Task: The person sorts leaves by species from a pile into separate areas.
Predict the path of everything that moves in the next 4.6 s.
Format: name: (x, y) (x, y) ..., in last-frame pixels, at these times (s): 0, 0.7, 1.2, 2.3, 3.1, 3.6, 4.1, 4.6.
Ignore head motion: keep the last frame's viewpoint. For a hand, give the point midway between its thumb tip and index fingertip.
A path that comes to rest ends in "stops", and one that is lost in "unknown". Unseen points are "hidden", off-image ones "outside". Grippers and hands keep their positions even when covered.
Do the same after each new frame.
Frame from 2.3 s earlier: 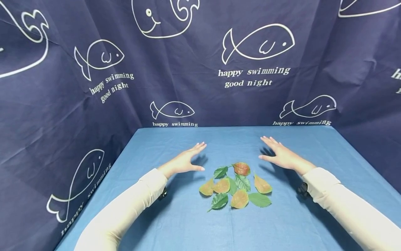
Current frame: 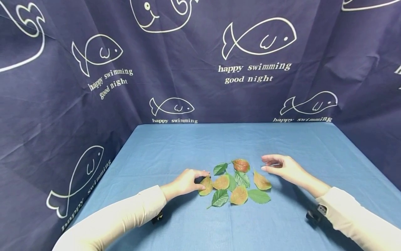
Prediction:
smooth light green leaf: (259, 197) (259, 197) (259, 197) (258, 195) (260, 196) (262, 195) (262, 183) (261, 167)
right hand: (267, 163) (262, 179) (260, 189) (261, 195) (260, 197) (259, 193) (260, 179) (264, 165)

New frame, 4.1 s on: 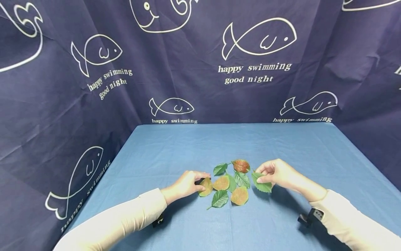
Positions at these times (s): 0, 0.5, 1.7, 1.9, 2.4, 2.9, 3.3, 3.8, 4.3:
smooth light green leaf: (263, 183) (261, 168) (261, 156) (262, 154) (268, 146) (273, 144) (275, 144) (277, 143) (279, 142)
right hand: (260, 180) (264, 166) (268, 153) (268, 150) (273, 143) (280, 141) (282, 142) (284, 141) (286, 140)

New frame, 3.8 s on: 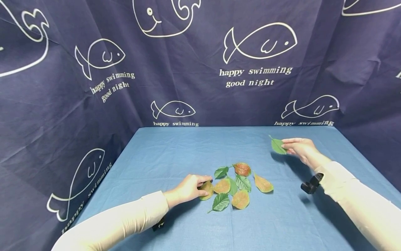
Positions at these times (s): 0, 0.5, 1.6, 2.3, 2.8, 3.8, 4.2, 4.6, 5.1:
right hand: (285, 144) (288, 143) (287, 146) (294, 145) (294, 144) (279, 139) (273, 137) (267, 135) (256, 133)

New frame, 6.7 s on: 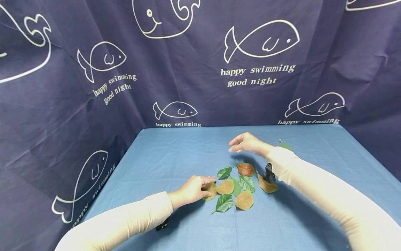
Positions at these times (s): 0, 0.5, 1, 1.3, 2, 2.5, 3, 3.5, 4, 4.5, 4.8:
dark green veined leaf: (224, 173) (224, 173) (224, 173) (224, 173) (224, 175) (223, 173) (221, 171) (220, 167) (220, 159) (226, 154) (230, 146)
right hand: (233, 148) (230, 156) (230, 162) (230, 166) (230, 171) (229, 169) (227, 165) (226, 162) (228, 156) (234, 151) (239, 144)

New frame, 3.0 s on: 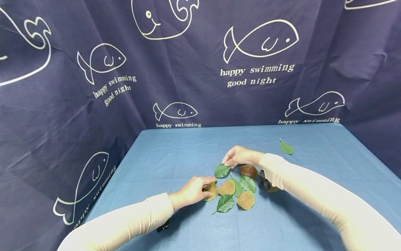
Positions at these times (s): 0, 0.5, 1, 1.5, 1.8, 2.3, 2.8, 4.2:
dark green veined leaf: (222, 171) (221, 167) (220, 159) (226, 154) (230, 146) (240, 144) (247, 143) (260, 140)
right hand: (228, 165) (227, 162) (229, 156) (234, 151) (240, 144) (248, 143) (256, 142) (271, 140)

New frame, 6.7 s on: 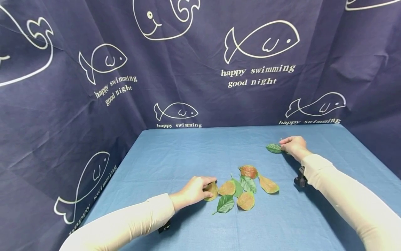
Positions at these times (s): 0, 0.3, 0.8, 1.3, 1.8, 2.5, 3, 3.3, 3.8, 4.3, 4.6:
right hand: (285, 146) (285, 147) (285, 141) (283, 137) (274, 140) (268, 143) (266, 145) (264, 144) (257, 150) (254, 157) (253, 161)

